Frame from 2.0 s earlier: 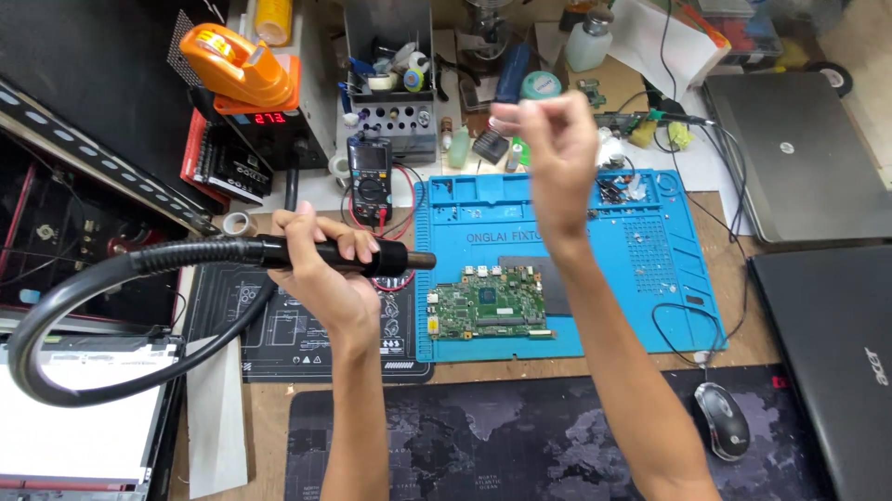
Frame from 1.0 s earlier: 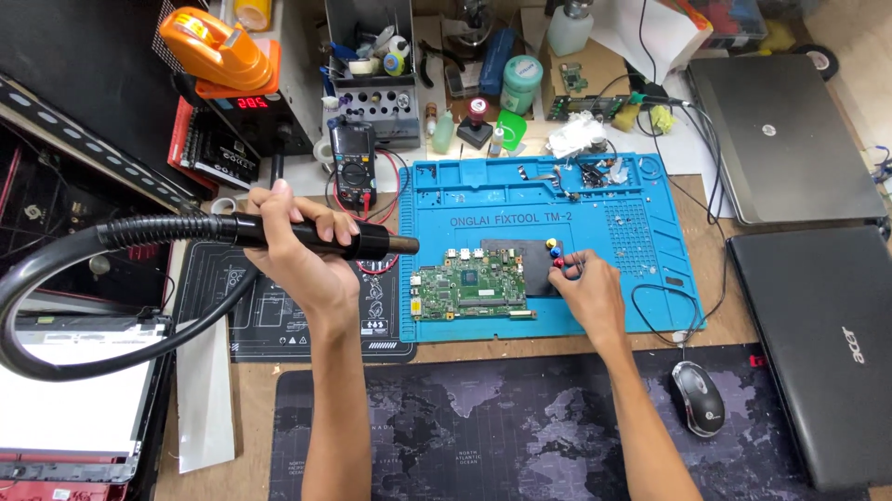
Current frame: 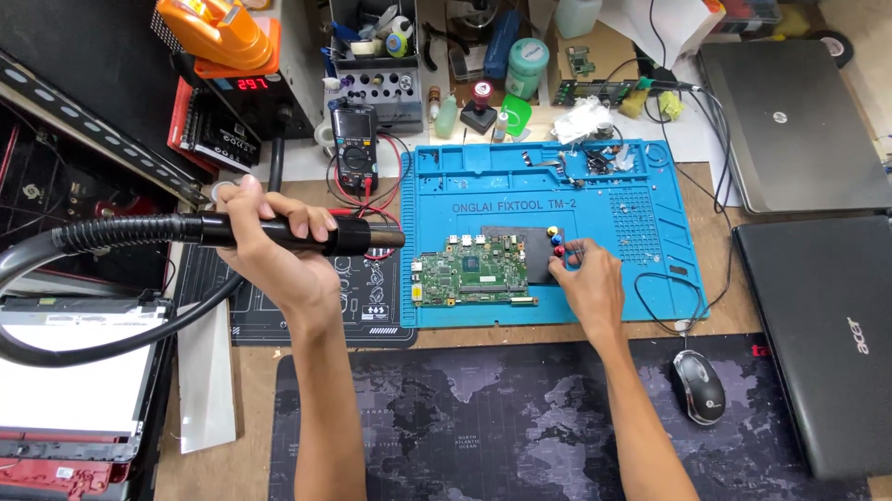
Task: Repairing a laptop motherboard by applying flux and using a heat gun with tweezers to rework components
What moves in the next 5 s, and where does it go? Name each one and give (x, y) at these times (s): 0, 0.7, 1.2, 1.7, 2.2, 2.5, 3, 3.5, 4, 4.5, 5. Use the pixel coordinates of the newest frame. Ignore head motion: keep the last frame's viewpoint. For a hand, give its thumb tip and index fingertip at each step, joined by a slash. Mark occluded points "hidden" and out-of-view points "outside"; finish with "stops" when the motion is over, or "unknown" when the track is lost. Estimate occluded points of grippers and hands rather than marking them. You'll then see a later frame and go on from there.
black hot air gun with hose: (300, 234) (300, 232) (296, 235) (260, 261) (279, 262) (353, 253) (411, 236) (424, 210) (410, 208) stops
gray board holder with colored knobs: (531, 255) (524, 256) (505, 248) (507, 250) stops
left hand: (249, 180)/(261, 221) (253, 180)/(263, 220) (244, 181)/(255, 222) (205, 208)/(216, 249) (232, 212)/(243, 247) (335, 200)/(345, 233) (415, 189)/(422, 225) (424, 158)/(436, 194) (410, 157)/(422, 193) (405, 155)/(415, 192) (400, 158)/(410, 195)
right hand: (551, 260)/(566, 249) (536, 262)/(552, 253) (487, 277)/(499, 234) (444, 314)/(432, 239) (530, 256)/(516, 228) (579, 228)/(577, 194) (597, 233)/(625, 196) (574, 239)/(584, 223) (592, 231)/(586, 215) (591, 231)/(581, 216) (593, 232)/(599, 225)

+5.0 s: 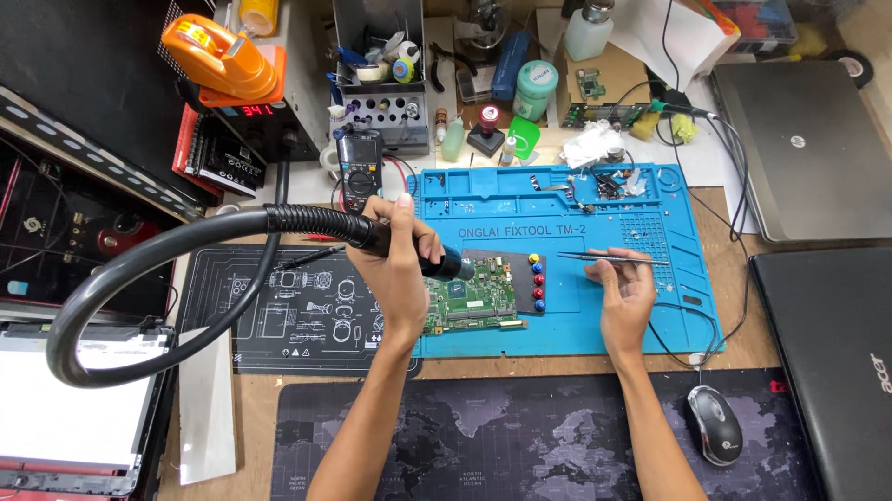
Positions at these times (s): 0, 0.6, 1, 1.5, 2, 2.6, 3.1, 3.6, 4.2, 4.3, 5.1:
black hot air gun with hose: (415, 250) (406, 254) (397, 254) (388, 253) (386, 251) (390, 252) (390, 254) (409, 257) (431, 248) (433, 245) (469, 234)
metal tweezers: (613, 259) (606, 247) (547, 202) (522, 198) (518, 198) (516, 199) (541, 206) (559, 254) stops
left hand: (406, 195)/(416, 233) (395, 198)/(403, 234) (381, 197)/(393, 232) (367, 196)/(379, 229) (364, 195)/(376, 227) (371, 196)/(382, 229) (368, 197)/(383, 231) (397, 210)/(403, 232) (420, 221)/(422, 216) (422, 220)/(424, 214) (471, 215)/(474, 206)
right hand: (604, 260)/(610, 253) (598, 249)/(603, 242) (540, 205)/(541, 197) (507, 205)/(509, 194) (502, 204)/(503, 194) (501, 205)/(503, 195) (532, 212)/(532, 200) (550, 259)/(553, 249) stops

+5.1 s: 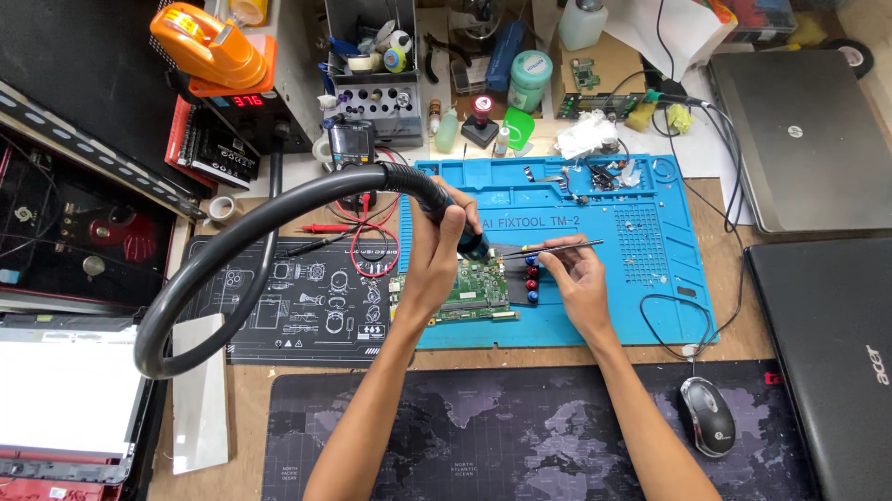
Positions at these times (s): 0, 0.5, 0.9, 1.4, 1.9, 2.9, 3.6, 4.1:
black hot air gun with hose: (454, 223) (450, 220) (449, 224) (455, 223) (490, 232) (487, 231) (483, 233) (459, 233)
metal tweezers: (551, 249) (551, 250) (550, 250) (552, 248) (557, 260) (552, 259) (553, 259) (572, 226)
left hand: (457, 203)/(460, 194) (445, 203)/(447, 183) (444, 208)/(446, 186) (446, 208)/(455, 193) (499, 228)/(507, 213) (493, 227)/(500, 213) (489, 228)/(498, 216) (456, 224)/(469, 213)
right hand: (542, 255)/(544, 246) (544, 255)/(545, 246) (540, 255)/(540, 248) (541, 251)/(544, 244) (545, 265)/(545, 255) (541, 265)/(541, 255) (541, 265)/(540, 254) (555, 229)/(554, 220)

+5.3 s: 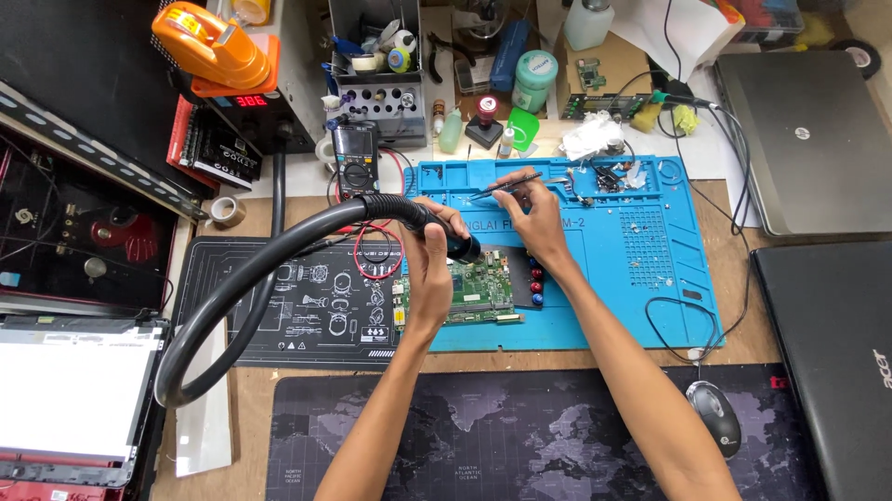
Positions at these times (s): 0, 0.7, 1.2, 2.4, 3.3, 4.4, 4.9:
black hot air gun with hose: (443, 232) (445, 234) (489, 235) stops
metal tweezers: (505, 186) (560, 212) (563, 252) (559, 257) (559, 255) (570, 252) (569, 252)
left hand: (426, 220)/(440, 208) (433, 223)/(444, 211) (489, 227)/(500, 213) stops
right hand: (498, 194)/(499, 185) (552, 220)/(555, 208) (552, 257)/(555, 248) (547, 261)/(548, 254) (548, 261)/(548, 251) (558, 255)/(559, 247) (559, 254)/(559, 246)

